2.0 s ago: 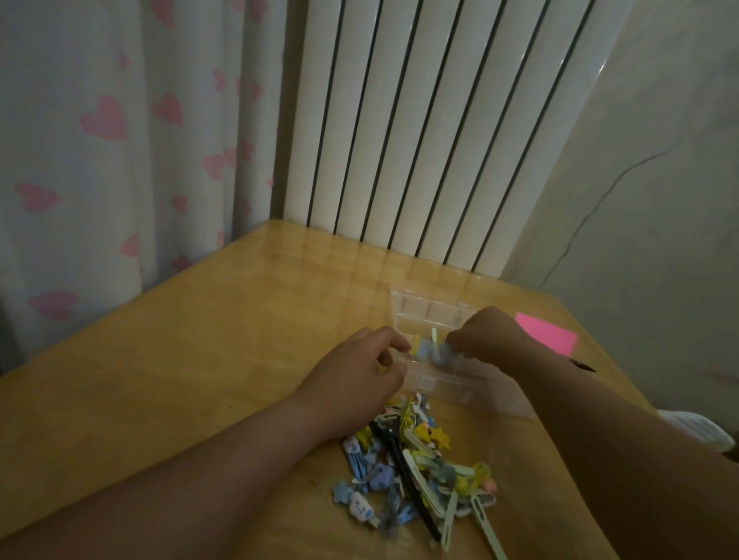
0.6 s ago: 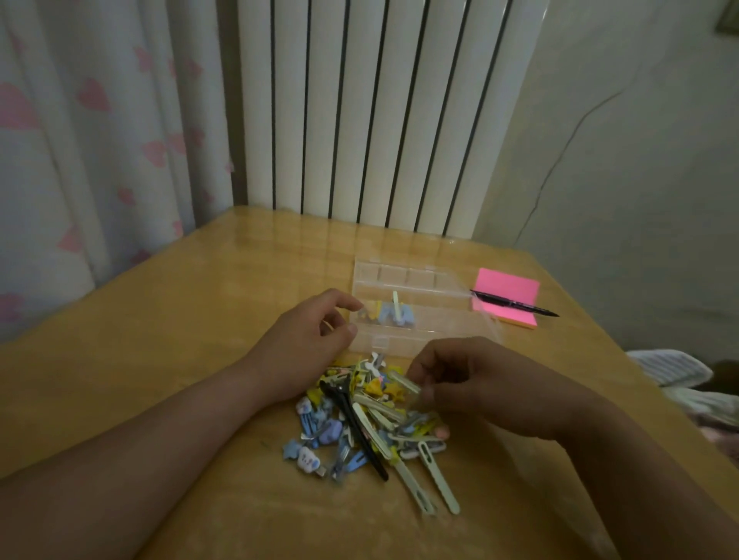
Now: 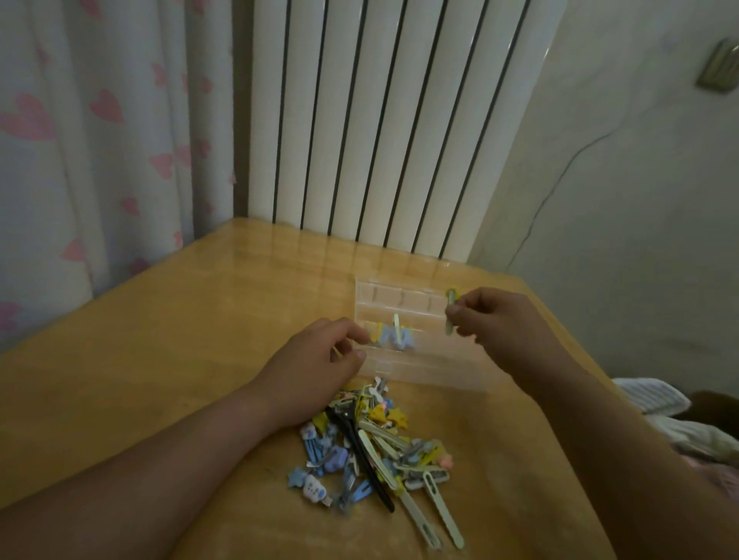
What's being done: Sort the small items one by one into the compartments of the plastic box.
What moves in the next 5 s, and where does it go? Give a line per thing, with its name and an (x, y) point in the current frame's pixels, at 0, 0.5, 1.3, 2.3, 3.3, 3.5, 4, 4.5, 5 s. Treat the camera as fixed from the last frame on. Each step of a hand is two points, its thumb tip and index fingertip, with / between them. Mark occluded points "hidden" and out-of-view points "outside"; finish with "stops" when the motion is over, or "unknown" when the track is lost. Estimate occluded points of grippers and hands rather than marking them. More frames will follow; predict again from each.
pale green hair clip with yellow tip: (450, 312) (427, 335) (424, 316) (417, 334) stops
small yellow hair clip: (378, 413) (378, 413) (378, 413) (378, 413) (460, 313) (431, 310) hidden hidden hidden
right hand: (451, 309)/(450, 318) (423, 334)/(430, 331) (432, 324)/(434, 335) (405, 381)/(402, 385) (461, 315)/(460, 317) (434, 315)/(434, 315) (429, 309)/(421, 310) (402, 411)/(401, 409) (391, 414)/(401, 412)

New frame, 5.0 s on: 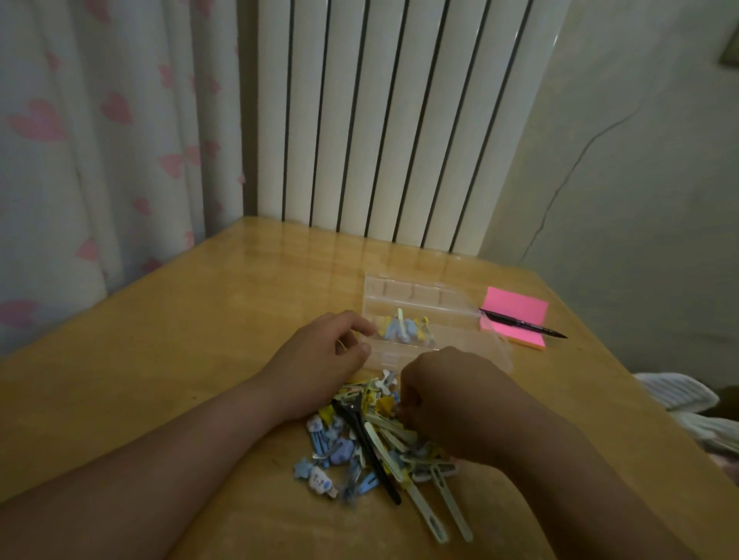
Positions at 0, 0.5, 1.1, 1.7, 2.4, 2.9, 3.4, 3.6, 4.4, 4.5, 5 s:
yellow star hair clip: hidden hidden (426, 309) (418, 335) (418, 335) hidden hidden hidden hidden hidden hidden
small white hair clip: (388, 379) (388, 379) (388, 379) (388, 379) (392, 379) (418, 333) (447, 312) (440, 331) hidden hidden hidden
small blue flower hair clip: hidden hidden (390, 398) (390, 398) (390, 398) (390, 398) (390, 398) (390, 398) (390, 398) (390, 398) (406, 402)
right hand: (398, 407)/(408, 406) (401, 411)/(423, 404) (437, 303)/(433, 309) (436, 295)/(432, 300) (402, 377)/(373, 357) (424, 340)/(415, 331) (444, 314)/(448, 316) (438, 326)/(447, 326) (400, 390)/(388, 384) (401, 393)/(385, 385) (412, 399)/(398, 388)

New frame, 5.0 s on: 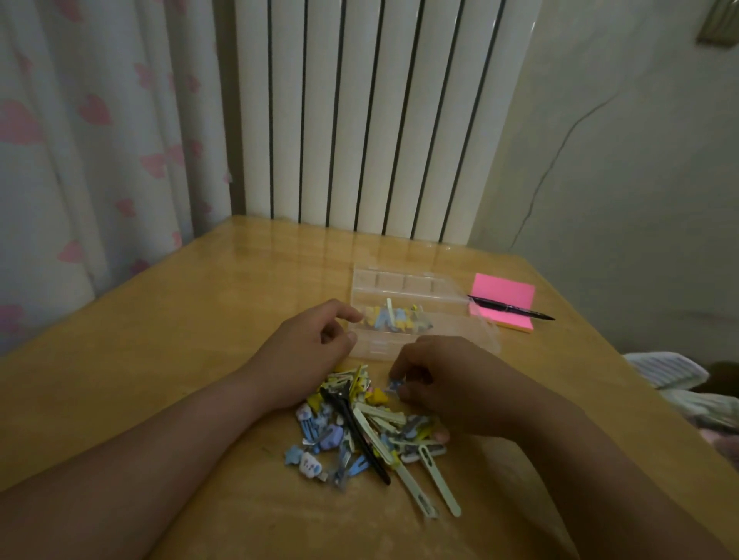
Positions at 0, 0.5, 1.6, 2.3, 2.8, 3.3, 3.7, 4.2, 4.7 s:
small blue flower hair clip: (394, 387) (396, 385) (441, 300) (430, 314) stops
golden yellow flower hair clip: (378, 396) (378, 396) (378, 396) (378, 396) (391, 369) (404, 343) (445, 299) (441, 316) hidden
right hand: (400, 384)/(387, 374) (400, 380)/(396, 373) (445, 297)/(448, 299) (444, 288)/(444, 294) (374, 390)/(373, 386) (414, 339)/(408, 338) (447, 294)/(448, 296) (443, 302)/(438, 307) (406, 355)/(398, 361)

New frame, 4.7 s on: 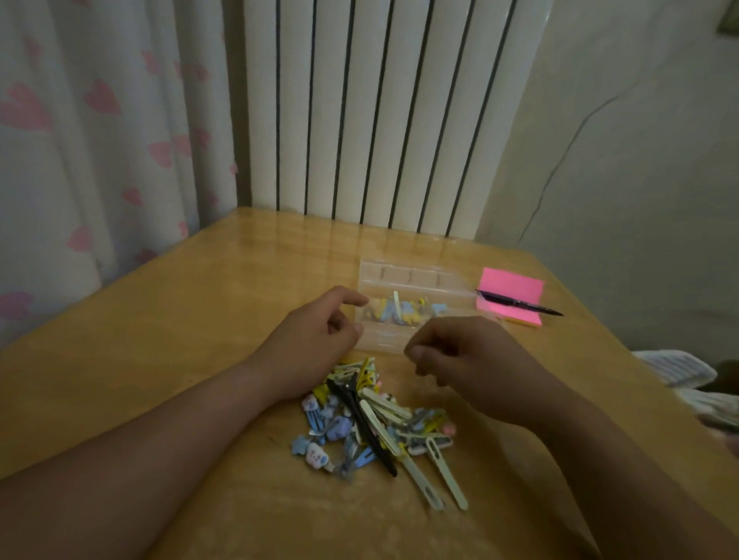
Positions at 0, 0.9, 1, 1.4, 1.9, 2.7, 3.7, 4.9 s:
pale green slotted hair clip: (389, 404) (409, 368) (412, 353) (465, 277) (457, 319) stops
thin metal hair clip: hidden (386, 375) (386, 375) (386, 375) (386, 375) (383, 369) (466, 293) hidden
right hand: (415, 348)/(407, 354) (409, 373)/(413, 379) (414, 360)/(413, 363) (464, 278)/(464, 285) (463, 316)/(468, 309) (377, 366)/(391, 374) (466, 297)/(475, 302) (378, 374)/(388, 376)

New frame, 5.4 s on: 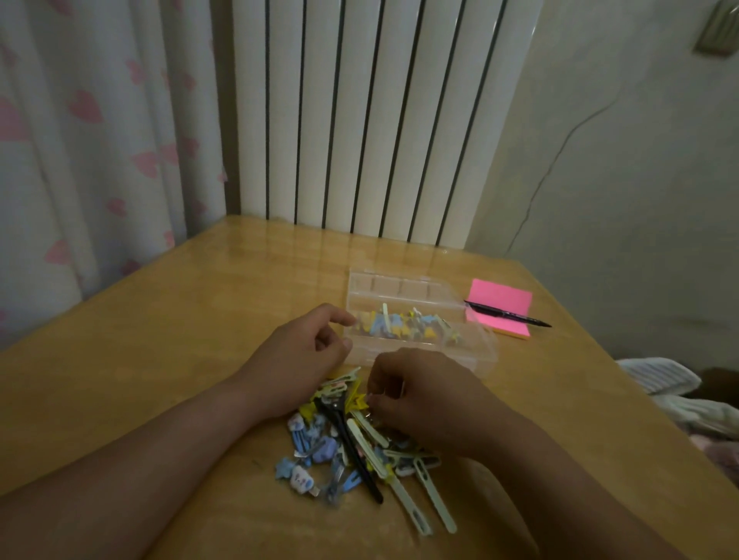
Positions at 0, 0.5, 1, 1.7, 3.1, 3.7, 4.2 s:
white cartoon face hair clip: (385, 418) (385, 418) (385, 418) (383, 415) (451, 324) (451, 324) hidden
right hand: (368, 394)/(376, 397) (464, 293)/(464, 296) (466, 292)/(462, 296) (385, 421)/(385, 412) (474, 300)/(467, 306) (476, 320)/(469, 323) (430, 349)/(420, 348)

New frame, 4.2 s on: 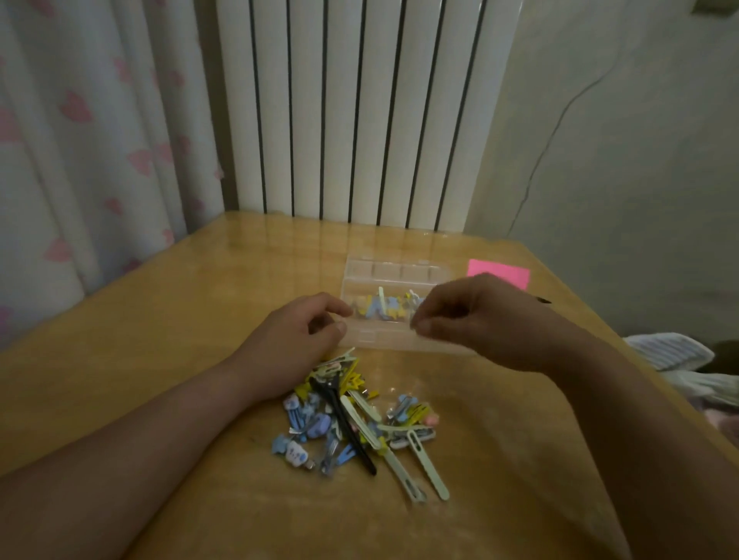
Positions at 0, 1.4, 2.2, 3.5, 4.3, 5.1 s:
light blue hair clip: (402, 408) (447, 300) (448, 307) (448, 307) hidden hidden
yellow snap hair clip: (417, 415) (417, 415) (406, 415) (414, 377) (441, 279) (411, 301)
right hand: (421, 325)/(410, 325) (448, 291)/(458, 291) (414, 412)/(400, 401) (421, 377)/(407, 365) (449, 276)/(446, 271) (432, 281)/(424, 285)

